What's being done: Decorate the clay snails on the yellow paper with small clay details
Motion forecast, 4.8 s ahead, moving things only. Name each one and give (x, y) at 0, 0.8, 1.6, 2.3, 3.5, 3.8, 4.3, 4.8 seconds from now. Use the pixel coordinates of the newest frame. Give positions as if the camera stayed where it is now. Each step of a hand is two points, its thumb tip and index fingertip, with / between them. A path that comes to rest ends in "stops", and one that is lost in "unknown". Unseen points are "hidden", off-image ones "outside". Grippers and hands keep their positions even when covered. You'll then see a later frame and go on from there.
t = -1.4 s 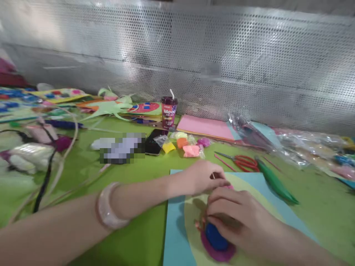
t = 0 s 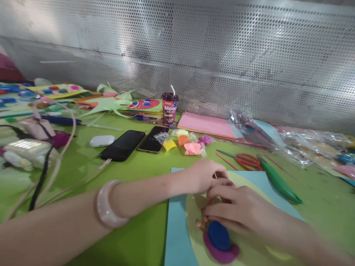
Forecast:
left hand: (232, 184)/(228, 185) (231, 183)/(228, 185) (233, 182)/(227, 185) (234, 181)/(226, 183) (233, 167)/(226, 174) stops
right hand: (211, 218)/(209, 222) (210, 214)/(200, 214) (224, 219)/(218, 228) (231, 217)/(224, 229) (238, 171)/(233, 174) (242, 168)/(236, 169) (239, 171)/(237, 172) (236, 172)/(229, 173)

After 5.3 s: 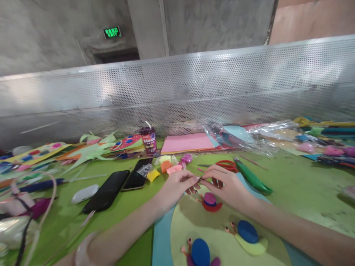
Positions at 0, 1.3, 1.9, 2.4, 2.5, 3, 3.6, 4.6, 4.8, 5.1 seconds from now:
right hand: (204, 180)/(202, 181) (204, 181)/(206, 183) (204, 180)/(199, 180) (205, 179)/(201, 179) (205, 179)/(202, 179) (205, 179)/(201, 181) (203, 184)/(197, 186) (203, 192)/(199, 198) (201, 192)/(194, 194) (201, 193)/(194, 196)

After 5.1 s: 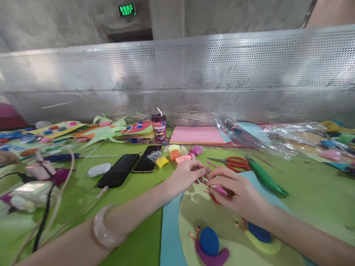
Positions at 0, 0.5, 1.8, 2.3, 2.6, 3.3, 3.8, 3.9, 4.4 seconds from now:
left hand: (210, 169)/(208, 175) (211, 171)/(209, 176) (211, 176)/(209, 181) stops
right hand: (214, 186)/(207, 188) (202, 201)/(197, 208) (201, 220)/(199, 235) (192, 228)/(180, 231) (194, 227)/(178, 231) (193, 229)/(180, 234) (200, 207)/(198, 216) (202, 207)/(197, 216) (205, 206)/(197, 215)

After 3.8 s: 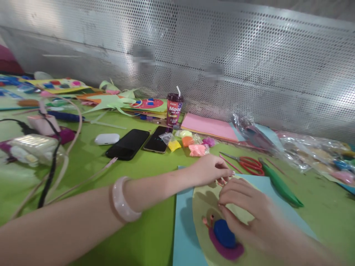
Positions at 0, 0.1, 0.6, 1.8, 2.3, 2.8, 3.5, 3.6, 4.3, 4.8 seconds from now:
right hand: (225, 203)/(222, 213) (227, 204)/(220, 212) (230, 204)/(222, 211) (208, 213)/(211, 225) (210, 215)/(213, 223) (211, 211)/(213, 222) (213, 207)/(214, 225) (216, 209)/(212, 226) (220, 232)/(203, 224) (222, 239)/(204, 225)

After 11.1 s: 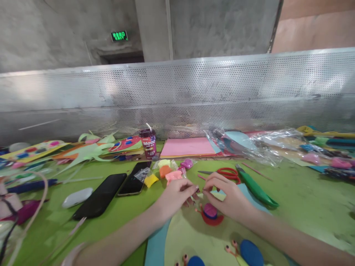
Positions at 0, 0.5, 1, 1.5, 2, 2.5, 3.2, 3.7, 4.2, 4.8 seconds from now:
left hand: (199, 186)/(197, 194) (198, 186)/(196, 194) (199, 196)/(197, 202) (200, 198)/(195, 204) (196, 182)/(191, 190) (195, 182)/(193, 189) (195, 182)/(192, 189) (195, 183)/(192, 190) (194, 180)/(191, 187) (190, 177)/(190, 181)
right hand: (208, 190)/(206, 194) (208, 191)/(203, 194) (208, 190)/(205, 192) (208, 193)/(206, 194) (210, 192)/(205, 193) (207, 192)/(205, 196) (207, 193)/(203, 196) (204, 195)/(204, 198) (207, 192)/(202, 196) (204, 187)/(198, 188)

